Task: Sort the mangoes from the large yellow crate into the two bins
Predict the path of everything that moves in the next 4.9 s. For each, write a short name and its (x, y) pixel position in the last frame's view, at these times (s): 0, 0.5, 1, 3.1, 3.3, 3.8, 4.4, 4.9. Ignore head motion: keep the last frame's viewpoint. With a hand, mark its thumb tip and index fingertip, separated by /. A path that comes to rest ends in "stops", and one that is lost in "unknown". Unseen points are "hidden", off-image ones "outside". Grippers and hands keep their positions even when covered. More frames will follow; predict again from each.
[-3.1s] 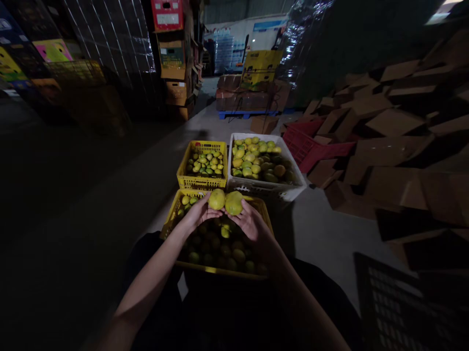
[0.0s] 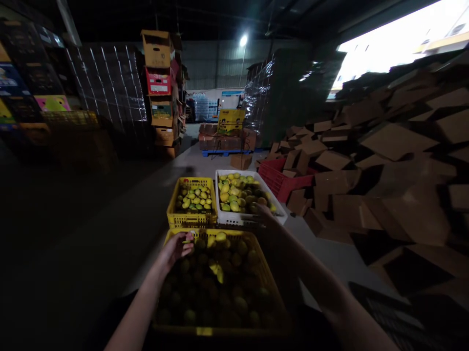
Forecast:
green mango: hidden hidden hidden (205, 248) (207, 242) (212, 247) (221, 256) (213, 249)
left hand: (186, 235)/(189, 235) (190, 238)/(194, 239) (190, 234)/(193, 236) (204, 245)/(203, 239) (206, 244)/(205, 241) (218, 253)/(212, 241) (222, 255)/(221, 252) (224, 264)/(217, 237)

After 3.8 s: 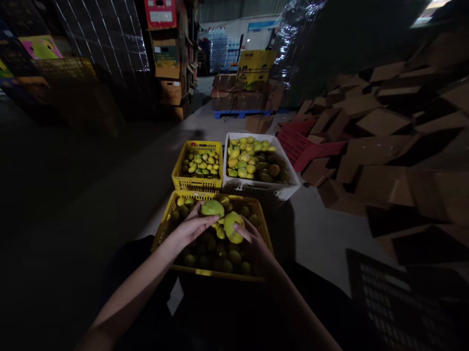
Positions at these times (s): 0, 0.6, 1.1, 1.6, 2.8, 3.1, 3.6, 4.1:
green mango: (213, 210) (221, 219) (214, 212) (215, 216) (213, 211) (214, 209) (214, 200) (213, 201)
large yellow-green mango: (234, 227) (245, 216) (235, 219) (236, 223) (239, 212) (236, 211) (233, 203) (233, 204)
left hand: (218, 216)/(213, 204) (222, 218)/(222, 215) (223, 226)/(219, 201) (218, 215)/(218, 215) (221, 225)/(212, 202) (214, 215)/(211, 201) (213, 203)/(213, 197) (206, 197)/(212, 195)
right hand: (233, 223)/(228, 214) (251, 216)/(246, 214) (227, 231)/(241, 214) (233, 228)/(236, 216) (233, 222)/(245, 208) (237, 217)/(240, 203) (245, 207)/(244, 201) (237, 208)/(234, 202)

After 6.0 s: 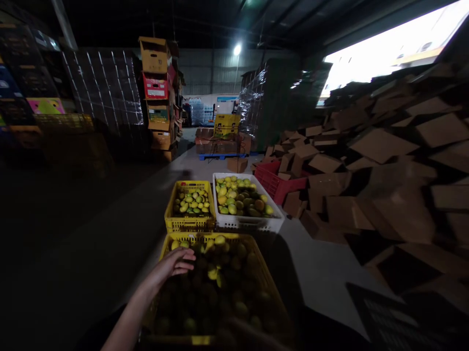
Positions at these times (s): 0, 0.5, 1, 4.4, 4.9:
small yellow mango: hidden hidden hidden (168, 258) (203, 235)
left hand: (188, 247)/(192, 251) (194, 255)/(196, 262) (196, 306)/(188, 298) (165, 252)/(172, 254) (198, 226)/(211, 232)

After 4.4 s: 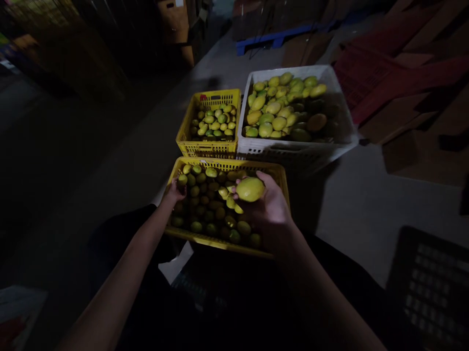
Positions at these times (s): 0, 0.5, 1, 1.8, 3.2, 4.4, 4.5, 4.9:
oval yellow-green mango: (250, 189) (251, 197) (239, 181) (231, 174) (221, 169) (218, 169) (220, 172) (225, 169)
small yellow mango: (182, 181) (199, 167) (211, 165) (210, 164) (198, 169) (197, 162) (198, 163) (206, 159)
left hand: (178, 177)/(185, 178) (193, 155)/(211, 163) (203, 153)/(220, 169) (205, 159)/(211, 168) (189, 170)/(197, 157) (198, 160)/(201, 157) (202, 161)/(205, 158) (200, 156)/(200, 155)
right hand: (254, 172)/(247, 176) (254, 171)/(247, 183) (242, 169)/(237, 175) (229, 176)/(240, 162) (223, 179)/(226, 162) (219, 173)/(221, 166) (218, 174)/(220, 167) (233, 169)/(231, 162)

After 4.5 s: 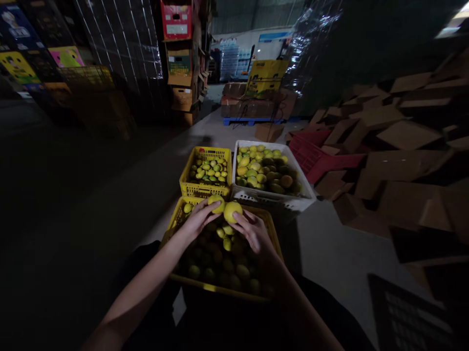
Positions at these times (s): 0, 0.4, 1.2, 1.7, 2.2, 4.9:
oval yellow-green mango: (233, 213) (238, 210) (245, 207) (251, 219) (240, 214) hidden
left hand: (220, 202)/(221, 200) (217, 198)/(217, 197) (229, 212)/(223, 195) (214, 197)/(223, 198) (205, 197)/(214, 191) (205, 255)/(203, 253)
right hand: (233, 214)/(232, 208) (245, 211)/(241, 206) (239, 213)/(245, 204) (253, 205)/(244, 204) (251, 202)/(244, 199) (258, 220)/(254, 217)

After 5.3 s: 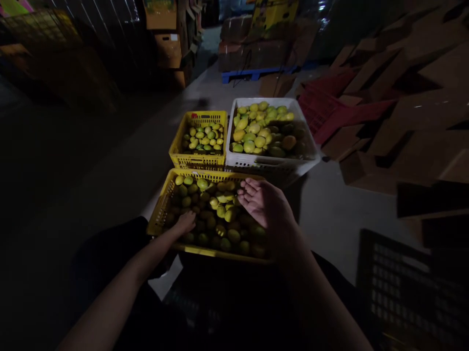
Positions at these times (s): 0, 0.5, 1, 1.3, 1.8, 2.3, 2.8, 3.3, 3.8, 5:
large golden mango: hidden hidden (205, 211) (238, 190) (280, 200) (275, 189) (247, 186) (227, 185) (225, 186) (220, 193)
yellow mango: hidden hidden hidden hidden hidden hidden (197, 174) (196, 185) (199, 183) (201, 186)
left hand: (196, 225)/(197, 220) (215, 223)/(214, 217) (213, 210)/(208, 208) (232, 177)/(234, 187) unknown
right hand: (252, 184)/(250, 180) (258, 181)/(258, 178) (253, 180)/(253, 176) (250, 178)/(243, 181) (293, 181)/(284, 184) (288, 171)/(279, 174) (235, 183)/(241, 175) (216, 192)/(228, 175) (214, 192)/(224, 174) (223, 180)/(214, 187)

